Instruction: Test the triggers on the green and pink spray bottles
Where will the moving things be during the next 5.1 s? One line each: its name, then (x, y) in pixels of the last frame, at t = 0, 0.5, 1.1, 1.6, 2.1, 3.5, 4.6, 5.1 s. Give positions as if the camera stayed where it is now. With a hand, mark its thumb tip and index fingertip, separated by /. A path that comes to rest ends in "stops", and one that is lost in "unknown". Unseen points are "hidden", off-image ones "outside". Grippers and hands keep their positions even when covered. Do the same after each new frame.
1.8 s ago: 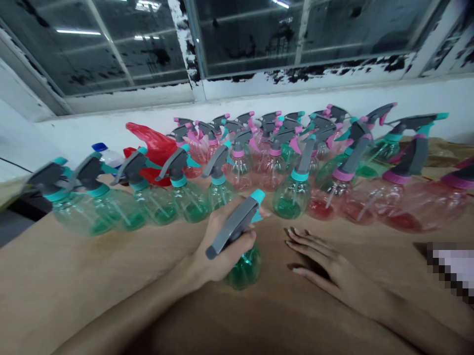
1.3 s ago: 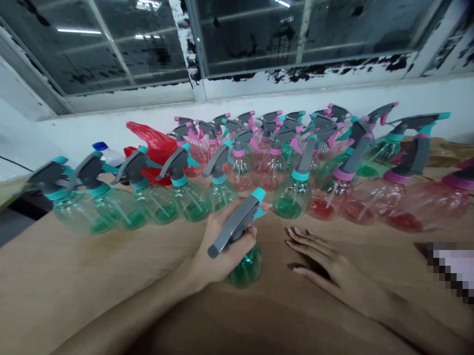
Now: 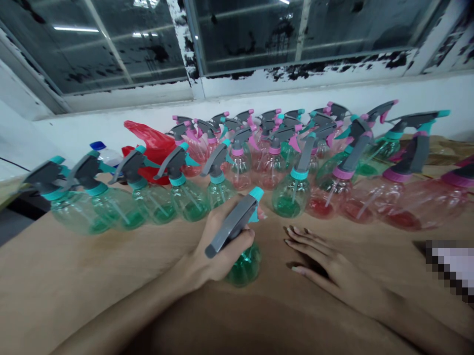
left hand: (253, 230)/(253, 225) (253, 229)/(264, 212) (252, 228)/(262, 213) (250, 230)/(263, 212) (249, 229)/(258, 221) (250, 228)/(251, 229) (251, 229)/(259, 223) (248, 223)/(256, 211)

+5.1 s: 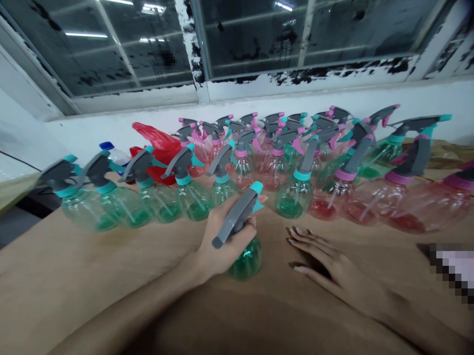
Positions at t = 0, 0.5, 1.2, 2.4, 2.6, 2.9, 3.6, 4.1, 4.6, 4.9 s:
green spray bottle: (243, 238) (240, 239) (253, 217) (261, 178) stops
green spray bottle: (298, 185) (298, 185) (298, 185) (298, 185) (298, 185) (298, 185) (294, 185) (286, 211) (256, 235) (249, 241)
left hand: (252, 222)/(260, 210) (252, 221)/(261, 205) (253, 218)/(245, 199) (266, 253)/(274, 239) (266, 252)/(274, 239) (263, 249)/(273, 237) (261, 244)/(273, 241) (268, 240)/(268, 216) (274, 222)/(271, 196) (255, 225)/(267, 206)
right hand: (301, 269)/(289, 240) (286, 275)/(277, 237) (255, 235)/(263, 218) (251, 200)/(266, 173) (257, 202)/(270, 171) (306, 194)/(307, 190) (288, 191)/(300, 176) (276, 226)/(291, 202) (236, 284)/(251, 228) (268, 283)/(267, 226)

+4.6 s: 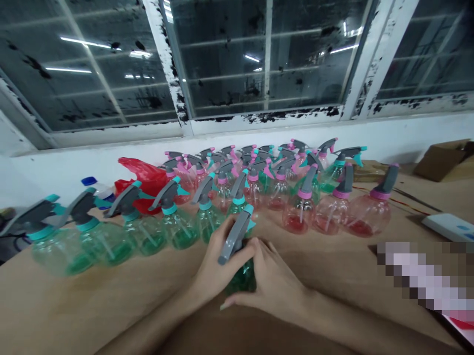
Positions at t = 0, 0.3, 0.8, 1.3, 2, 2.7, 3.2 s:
left hand: (253, 242)/(249, 219) (238, 246)/(246, 228) (241, 247)/(254, 224) (241, 247)/(253, 233) (242, 245)/(249, 232) (243, 242)/(251, 223) (242, 243)/(249, 231)
right hand: (224, 307)/(236, 250) (255, 303)/(250, 246) (283, 277)/(275, 250) stops

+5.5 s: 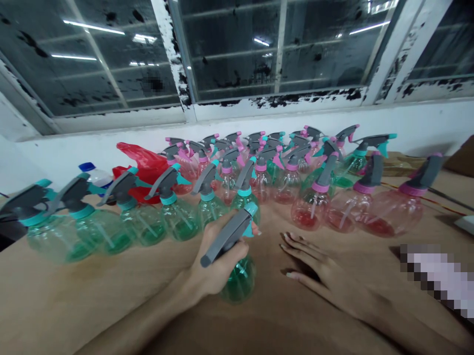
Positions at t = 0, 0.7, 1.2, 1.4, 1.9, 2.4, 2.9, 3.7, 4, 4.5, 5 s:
left hand: (244, 243)/(255, 233) (245, 237)/(248, 240) (244, 238)/(250, 233) (244, 238)/(253, 229) (243, 242)/(256, 232) (244, 240)/(259, 228) (245, 238)/(249, 235) (247, 247)/(262, 226) (246, 246)/(263, 229) (247, 244)/(258, 222) (249, 239)/(255, 230)

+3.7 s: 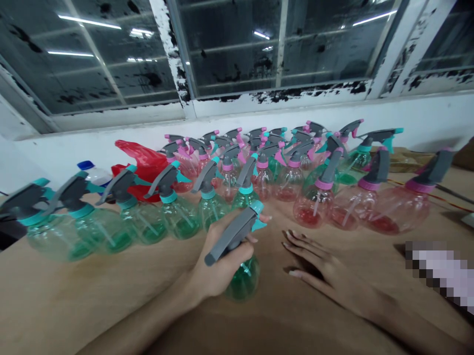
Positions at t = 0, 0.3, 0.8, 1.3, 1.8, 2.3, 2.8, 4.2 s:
green spray bottle: (238, 255) (239, 256) (238, 255) (245, 252) (286, 229) (294, 212) (283, 199) (282, 193)
left hand: (249, 246)/(264, 224) (248, 245)/(266, 227) (249, 243)/(260, 220) (251, 238)/(257, 229) (298, 210)/(297, 208) (309, 203)/(289, 172) (267, 249)/(255, 218) (295, 256)/(297, 246)

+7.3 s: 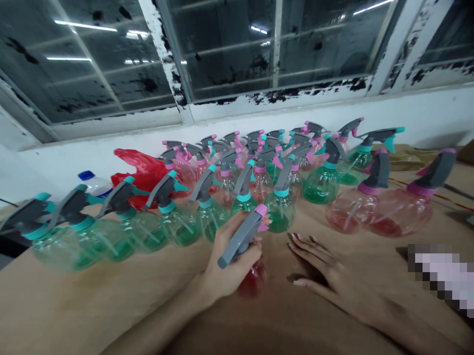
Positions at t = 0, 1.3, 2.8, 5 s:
left hand: (256, 242)/(260, 238) (257, 242)/(268, 228) (255, 240)/(262, 232) unknown

